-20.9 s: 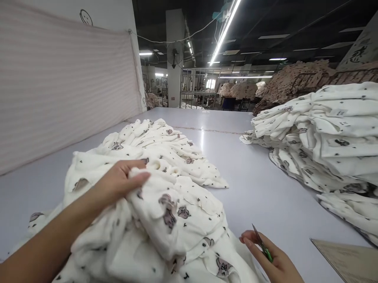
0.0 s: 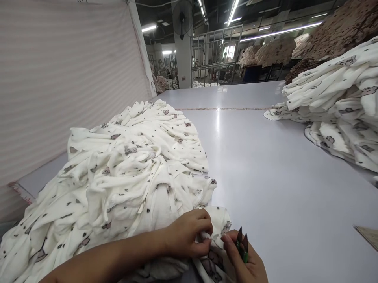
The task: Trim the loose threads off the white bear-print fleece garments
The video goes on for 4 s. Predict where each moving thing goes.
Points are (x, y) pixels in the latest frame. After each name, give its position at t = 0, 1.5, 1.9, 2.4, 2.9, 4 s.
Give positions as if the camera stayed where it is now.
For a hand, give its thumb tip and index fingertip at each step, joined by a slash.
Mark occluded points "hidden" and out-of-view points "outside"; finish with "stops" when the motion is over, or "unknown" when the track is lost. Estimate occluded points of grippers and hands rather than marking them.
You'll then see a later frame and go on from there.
green-handled thread snips: (243, 246) (220, 219) (228, 227) (224, 224) (221, 222) (208, 220)
left hand: (206, 246)/(209, 242) (202, 229)/(202, 229) (196, 211)/(196, 215) (196, 203)/(193, 205) (192, 220)/(191, 214) (200, 212)/(199, 214)
right hand: (229, 235)/(229, 246) (206, 215)/(210, 228) (212, 222)/(213, 223) unknown

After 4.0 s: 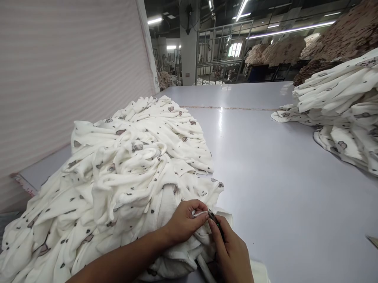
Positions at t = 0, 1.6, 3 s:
green-handled thread snips: (216, 223) (231, 237) hidden
right hand: (210, 223)/(207, 221) (228, 237)/(223, 247) (208, 230)/(212, 252)

